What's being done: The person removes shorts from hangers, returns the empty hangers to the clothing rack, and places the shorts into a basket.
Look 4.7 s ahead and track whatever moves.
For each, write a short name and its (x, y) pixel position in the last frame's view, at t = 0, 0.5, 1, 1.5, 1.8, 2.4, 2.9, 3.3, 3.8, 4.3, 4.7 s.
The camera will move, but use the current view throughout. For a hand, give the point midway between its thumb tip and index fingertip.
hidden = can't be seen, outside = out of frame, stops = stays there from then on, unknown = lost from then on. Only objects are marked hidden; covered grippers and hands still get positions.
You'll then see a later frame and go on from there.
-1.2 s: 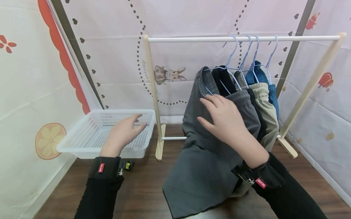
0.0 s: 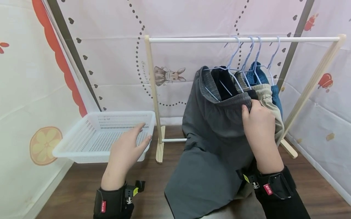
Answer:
gray shorts: (214, 145) (214, 143) (214, 138) (212, 137) (212, 140) (211, 149) (210, 150) (210, 149) (203, 156) (197, 159) (194, 160)
light blue wire hanger: (226, 78) (225, 78) (223, 73) (217, 70) (216, 76) (210, 97) (211, 99) (211, 100) (196, 114) (184, 121) (190, 122)
left hand: (141, 129) (149, 131) (148, 130) (146, 128) (146, 129) (144, 128) (139, 124) (139, 123) (139, 121) (135, 121) (140, 123)
right hand: (240, 104) (242, 104) (243, 99) (240, 98) (242, 103) (243, 115) (245, 115) (246, 116) (234, 119) (223, 123) (215, 124)

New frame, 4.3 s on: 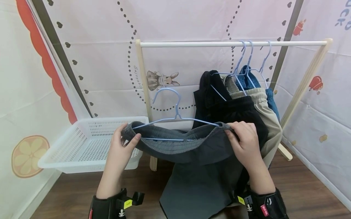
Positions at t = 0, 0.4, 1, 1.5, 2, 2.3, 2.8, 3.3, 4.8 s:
gray shorts: (192, 165) (190, 167) (190, 167) (190, 167) (189, 168) (189, 168) (192, 170) (189, 171) (189, 173)
light blue wire hanger: (178, 126) (184, 128) (190, 132) (191, 133) (195, 129) (195, 128) (196, 128) (190, 134) (164, 126)
left hand: (127, 127) (132, 130) (138, 131) (132, 128) (128, 128) (130, 131) (128, 128) (139, 131) (107, 132)
right hand: (218, 127) (209, 129) (201, 132) (201, 133) (205, 130) (205, 129) (205, 129) (199, 133) (204, 131)

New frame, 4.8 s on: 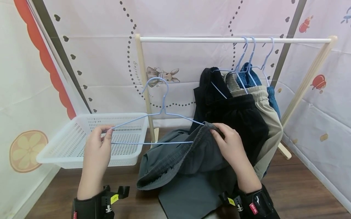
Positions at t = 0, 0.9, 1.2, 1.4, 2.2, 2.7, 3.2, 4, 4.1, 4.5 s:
light blue wire hanger: (163, 123) (150, 121) (148, 121) (145, 120) (141, 116) (160, 122) (167, 122) (206, 96) (209, 95) (210, 81)
left hand: (106, 128) (91, 127) (88, 127) (83, 127) (81, 127) (101, 127) (109, 127) (122, 130) (125, 132) (141, 153)
right hand: (204, 128) (206, 128) (206, 128) (209, 127) (208, 126) (203, 128) (209, 131) (243, 122) (244, 122) (237, 112)

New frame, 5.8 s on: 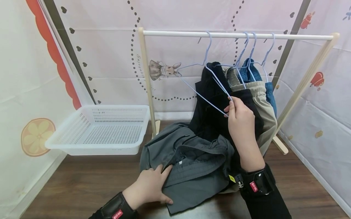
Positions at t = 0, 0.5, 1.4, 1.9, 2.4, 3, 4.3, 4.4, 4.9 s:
gray shorts: (186, 165) (187, 160) (194, 153) (192, 149) (185, 139) (177, 134) (165, 113) (166, 109) (169, 119)
left hand: (166, 182) (166, 166) (160, 146) (158, 131) (153, 115) (143, 106) (137, 69) (138, 65) (147, 80)
right hand: (222, 100) (221, 101) (218, 104) (215, 112) (208, 119) (207, 121) (197, 126) (197, 127) (199, 130)

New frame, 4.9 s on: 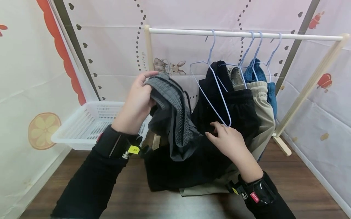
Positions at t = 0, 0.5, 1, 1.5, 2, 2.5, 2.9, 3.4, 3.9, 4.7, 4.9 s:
gray shorts: (173, 117) (170, 133) (173, 136) (176, 137) (176, 137) (177, 139) (176, 134) (170, 124) (163, 120) (132, 105) (122, 98)
left hand: (151, 78) (158, 107) (172, 128) (173, 140) (172, 137) (165, 131) (161, 124) (153, 112) (145, 106) (108, 81) (95, 74)
right hand: (201, 128) (201, 130) (199, 131) (194, 136) (191, 142) stops

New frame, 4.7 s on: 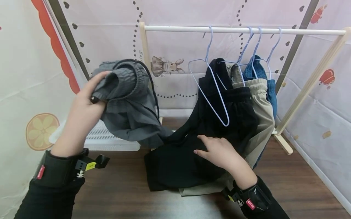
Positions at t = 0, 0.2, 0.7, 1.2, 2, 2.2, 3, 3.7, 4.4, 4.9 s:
gray shorts: (128, 105) (118, 98) (103, 76) (93, 68) (114, 106) (115, 111) (131, 120) (134, 120) (136, 121) (138, 122)
left hand: (103, 81) (90, 73) (72, 53) (61, 45) (91, 86) (97, 95) (121, 108) (127, 114) unknown
right hand: (189, 143) (189, 143) (189, 143) (187, 143) (186, 145) (186, 146) (186, 145) (182, 144) stops

